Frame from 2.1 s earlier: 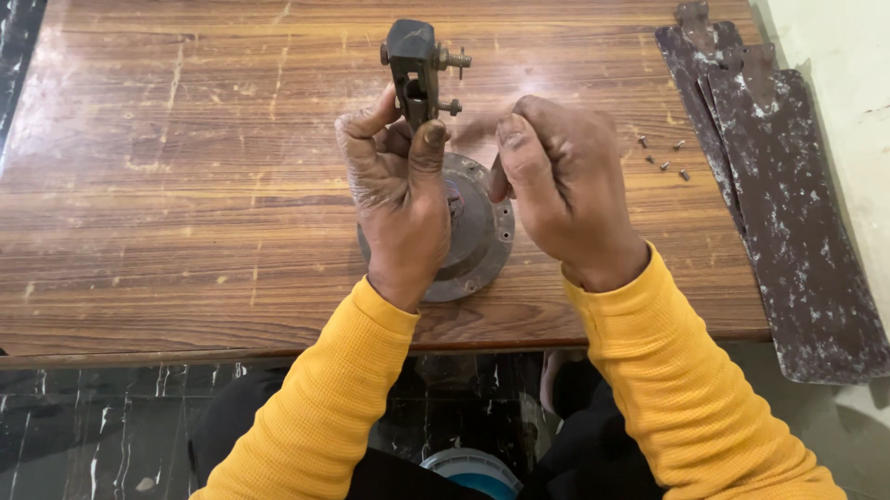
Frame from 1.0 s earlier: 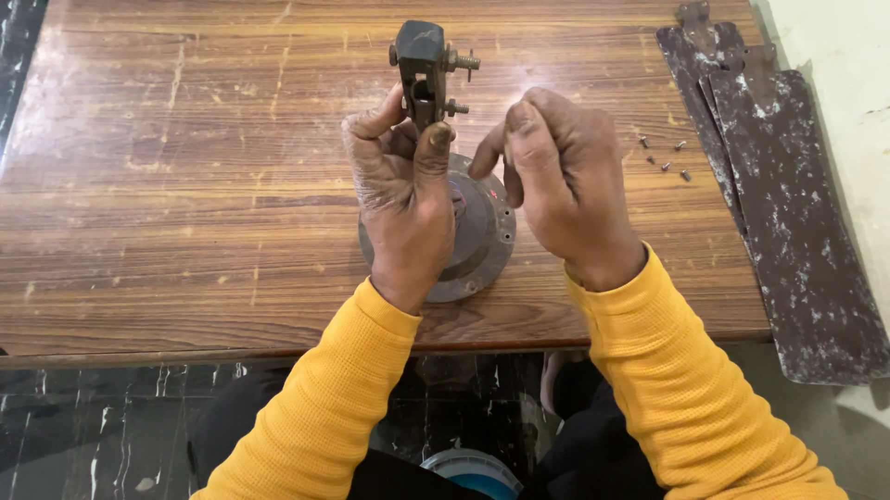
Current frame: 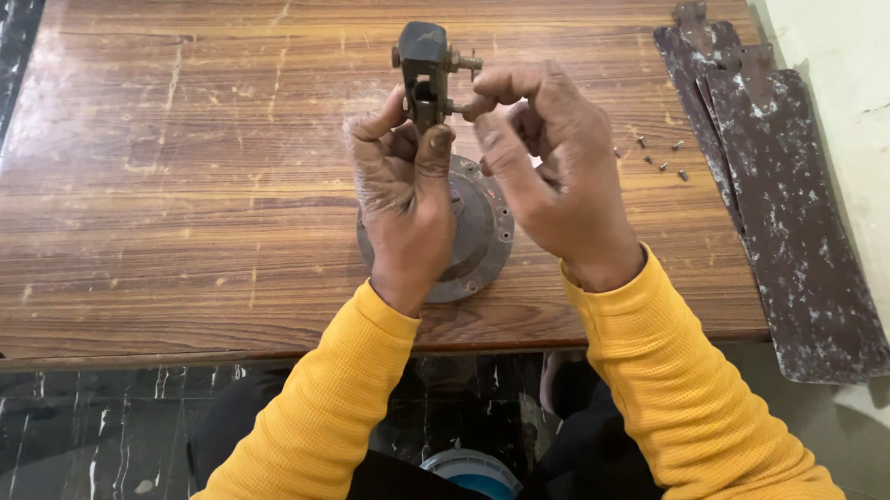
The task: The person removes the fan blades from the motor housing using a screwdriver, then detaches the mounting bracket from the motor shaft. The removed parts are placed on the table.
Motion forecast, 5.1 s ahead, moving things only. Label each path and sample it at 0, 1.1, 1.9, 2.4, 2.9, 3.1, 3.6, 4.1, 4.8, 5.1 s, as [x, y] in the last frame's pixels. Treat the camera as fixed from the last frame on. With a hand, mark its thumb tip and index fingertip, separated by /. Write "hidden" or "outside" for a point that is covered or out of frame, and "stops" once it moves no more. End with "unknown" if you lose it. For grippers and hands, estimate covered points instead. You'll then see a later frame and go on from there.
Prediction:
round ceiling fan motor with downrod: [442, 228] [441, 228] [440, 230] [443, 218] [437, 222] [439, 216] [453, 142] [453, 141] [454, 145] [459, 152]
brown paint-speckled fan blade: [793, 222] [793, 222] [793, 222] [793, 222] [793, 222] [793, 222] [793, 222] [793, 222] [800, 215] [814, 206]
small metal nut: [449, 107] [472, 107] [475, 107] [471, 24] [465, 38] [465, 28] hidden hidden hidden hidden
left hand: [448, 141]/[416, 109] [461, 151]/[434, 119] [469, 151]/[436, 100] [394, 161]/[373, 125] [378, 231]/[362, 217] [385, 232]/[358, 217] [439, 174]/[377, 158] [430, 185]/[378, 165] [434, 187]/[380, 168] [439, 194]/[384, 171]
right hand: [487, 121]/[483, 109] [471, 121]/[472, 110] [499, 119]/[504, 99] [476, 256]/[500, 174] [484, 255]/[506, 187] [484, 242]/[511, 180] [511, 163]/[524, 145] [623, 150]/[673, 113] [740, 213]/[807, 174] [764, 193]/[827, 153]

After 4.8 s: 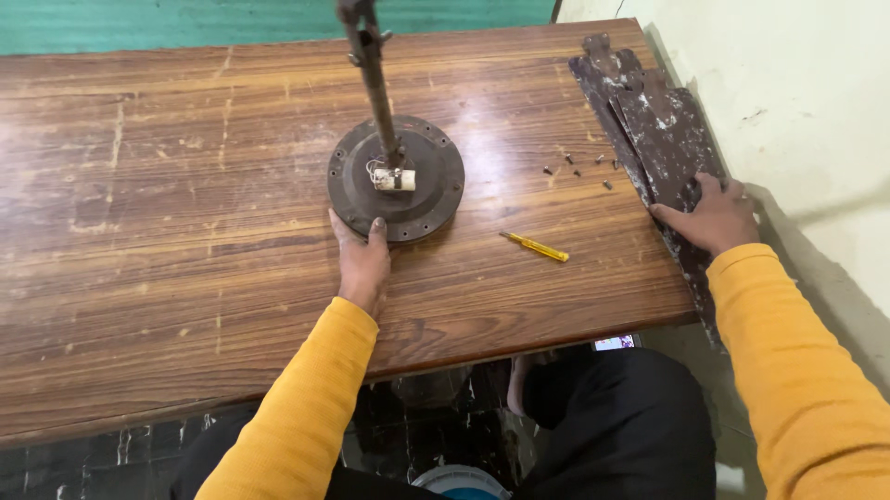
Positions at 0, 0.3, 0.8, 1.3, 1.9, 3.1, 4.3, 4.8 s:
brown paint-speckled fan blade: [695, 211] [699, 204] [560, 324] [528, 357] [524, 350] [520, 348] [519, 342] [517, 341]
left hand: [381, 218]/[328, 205] [387, 224]/[332, 207] [393, 232]/[383, 232] [389, 226]/[393, 226] [395, 226]/[399, 231] [415, 235]/[424, 238] [430, 231]/[431, 224] [417, 228]/[426, 228]
right hand: [654, 214]/[703, 176] [667, 195]/[711, 158] [550, 376]/[577, 316] [516, 419]/[530, 360] [513, 415]/[526, 344] [517, 413]/[530, 344] [528, 422]/[523, 336] [536, 425]/[528, 335]

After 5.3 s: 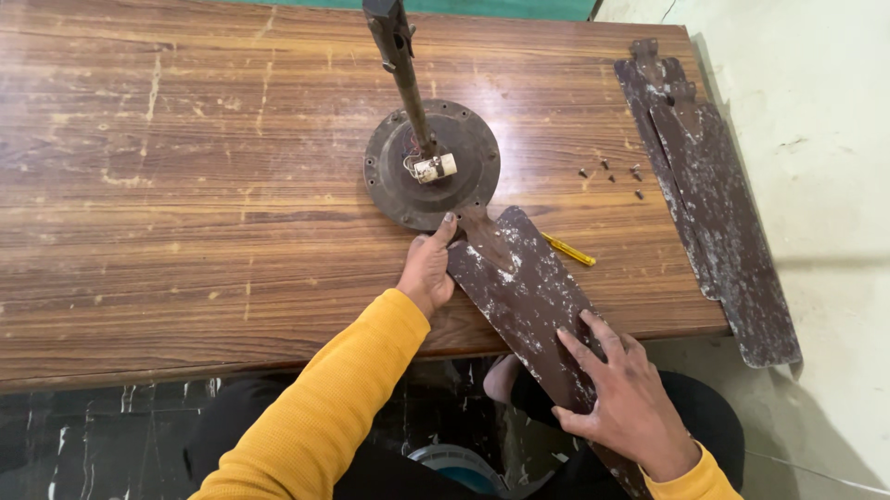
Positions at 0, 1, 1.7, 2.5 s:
right hand: [560, 416]/[559, 327] [567, 415]/[567, 328] [566, 416]/[567, 329] [581, 352]/[602, 290]

